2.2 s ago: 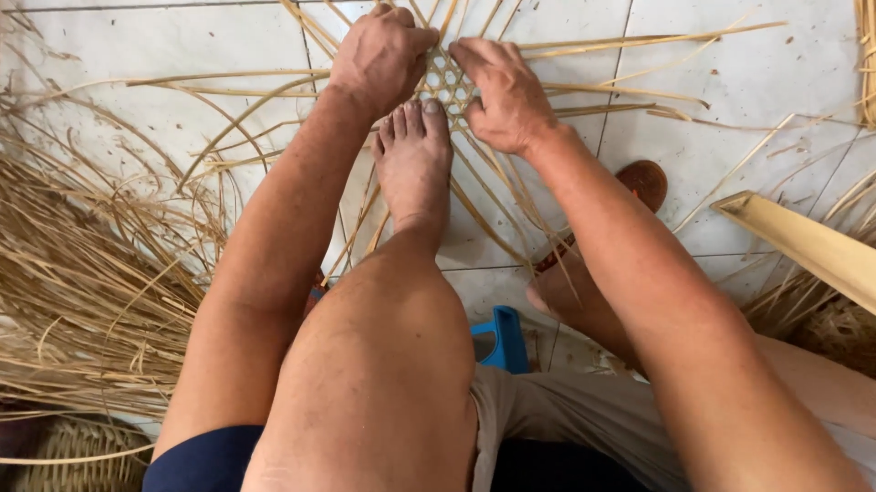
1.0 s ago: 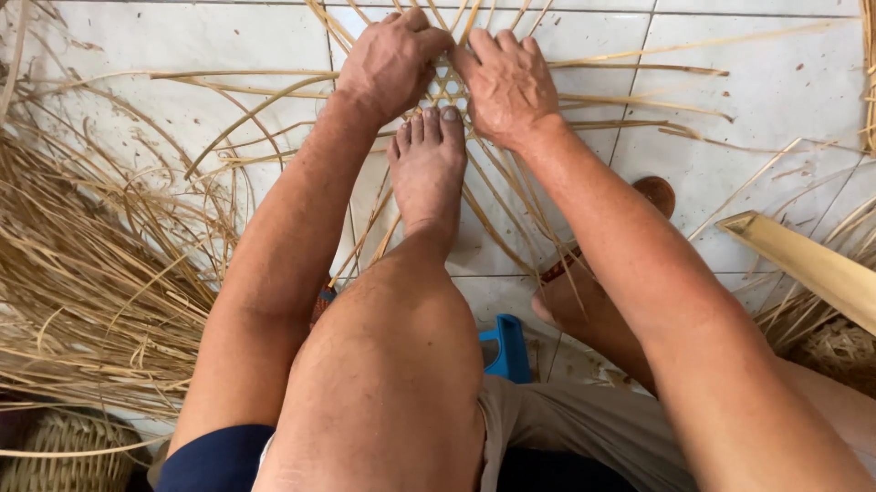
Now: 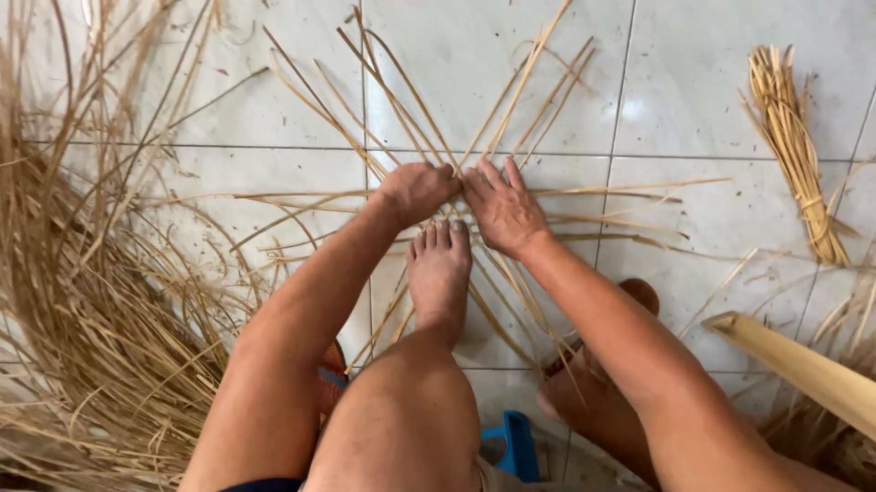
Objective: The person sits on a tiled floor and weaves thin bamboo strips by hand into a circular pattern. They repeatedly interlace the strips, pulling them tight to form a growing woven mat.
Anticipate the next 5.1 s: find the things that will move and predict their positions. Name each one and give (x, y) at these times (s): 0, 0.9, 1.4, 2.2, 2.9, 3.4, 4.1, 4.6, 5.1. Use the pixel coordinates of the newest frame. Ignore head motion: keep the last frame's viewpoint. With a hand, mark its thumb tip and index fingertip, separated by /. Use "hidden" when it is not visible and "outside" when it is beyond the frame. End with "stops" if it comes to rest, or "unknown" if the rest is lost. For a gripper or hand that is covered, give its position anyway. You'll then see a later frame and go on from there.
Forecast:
left hand: (434, 187)/(449, 191) (442, 184)/(449, 187) (430, 203)/(426, 191) (473, 178)/(475, 178) (435, 160)/(434, 162) (431, 169)/(434, 163) (418, 190)/(417, 195) (430, 244)/(422, 247) (470, 218)/(455, 217)

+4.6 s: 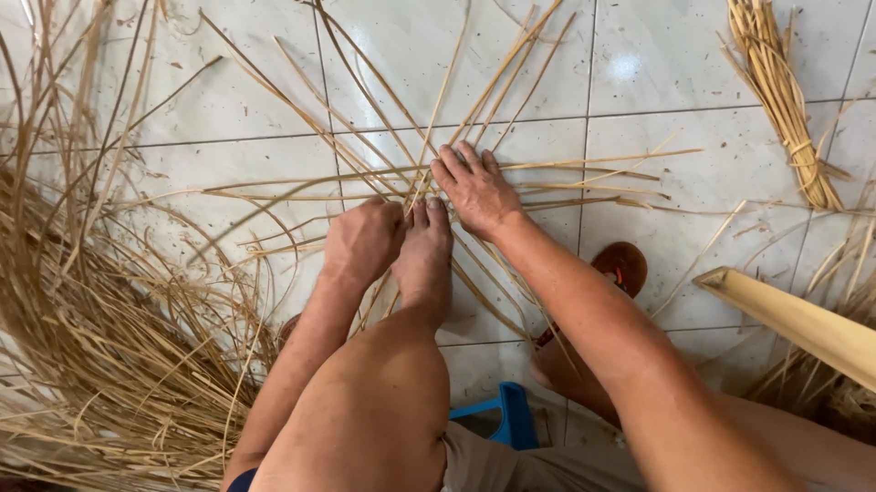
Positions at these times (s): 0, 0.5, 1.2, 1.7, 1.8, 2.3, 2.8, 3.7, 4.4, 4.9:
left hand: (403, 226)/(396, 229) (440, 195)/(426, 196) (426, 180)/(420, 183) (416, 179)/(416, 170) (416, 174)/(417, 168) (423, 165)/(422, 171) (421, 172)/(416, 177) (400, 168)/(396, 169) (417, 158)/(413, 146) (407, 153)/(393, 142)
right hand: (461, 196)/(434, 165) (459, 200)/(434, 167) (462, 199)/(435, 172) (466, 200)/(434, 169) (466, 200)/(433, 169) (466, 201)/(433, 169) (444, 198)/(420, 158) (447, 196)/(420, 169) (438, 204)/(423, 170) (428, 197)/(422, 162)

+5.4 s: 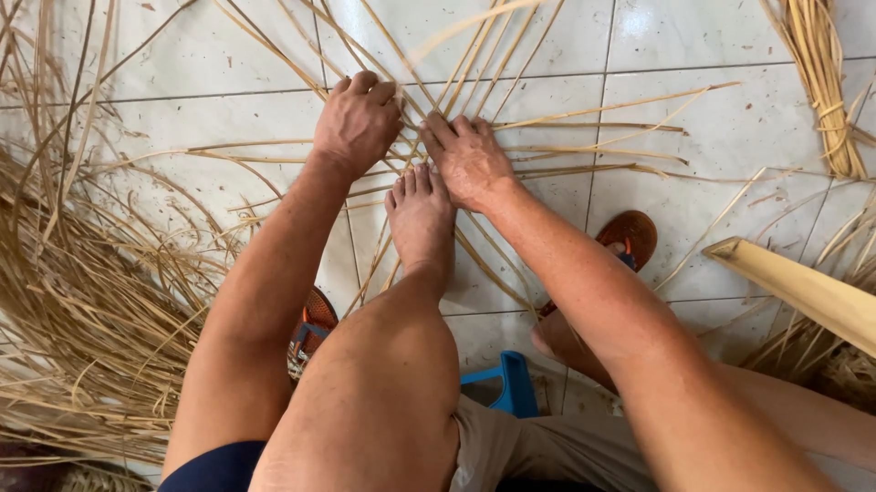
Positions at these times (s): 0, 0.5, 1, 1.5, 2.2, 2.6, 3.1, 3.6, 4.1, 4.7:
woven bamboo strip lattice: (412, 152) (413, 152) (411, 153) (415, 153) (415, 155) (416, 155) (419, 154) (419, 157) (421, 154) (430, 149)
left hand: (397, 118)/(390, 111) (411, 127)/(396, 124) (371, 131)/(373, 143) (413, 107)/(429, 95) (414, 112)/(436, 114) (436, 108)/(453, 71) (440, 112)/(427, 105) (430, 124)/(431, 120) (411, 129)/(417, 117) (414, 144)/(422, 133)
right hand: (432, 164)/(424, 126) (440, 166)/(422, 126) (433, 170)/(424, 129) (433, 167)/(425, 127) (432, 169)/(428, 140) (432, 170)/(429, 144) (429, 167)/(426, 142) (422, 170)/(428, 151) (433, 172)/(425, 138) (465, 148)/(425, 96)

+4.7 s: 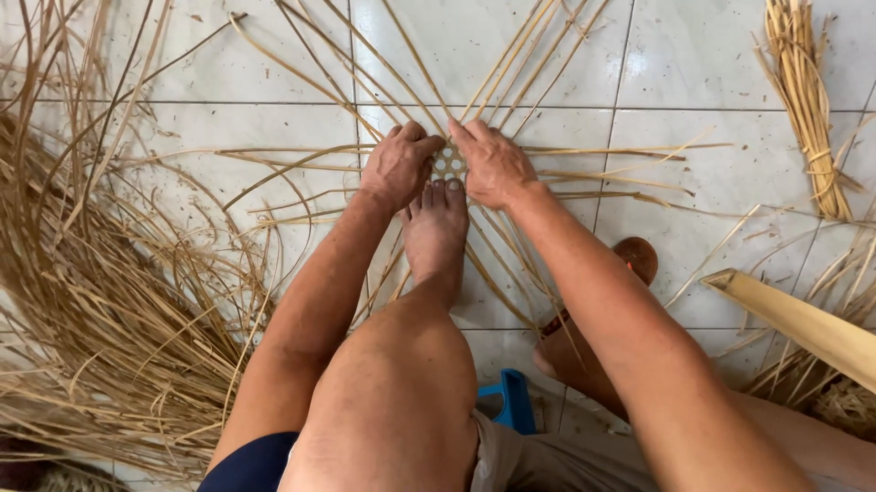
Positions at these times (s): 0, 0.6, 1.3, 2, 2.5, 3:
woven bamboo strip lattice: (446, 165) (442, 165) (450, 168) (471, 94) outside outside
left hand: (430, 160)/(439, 150) (428, 160)/(440, 153) (388, 274)/(387, 255) (476, 244)/(437, 180) (603, 179)/(484, 14) (398, 131)/(397, 33)
right hand: (479, 166)/(446, 116) (473, 172)/(446, 133) (535, 220)/(547, 149) (602, 105)/(611, 105) (745, 34)/(774, 38) (542, 168)/(558, 107)

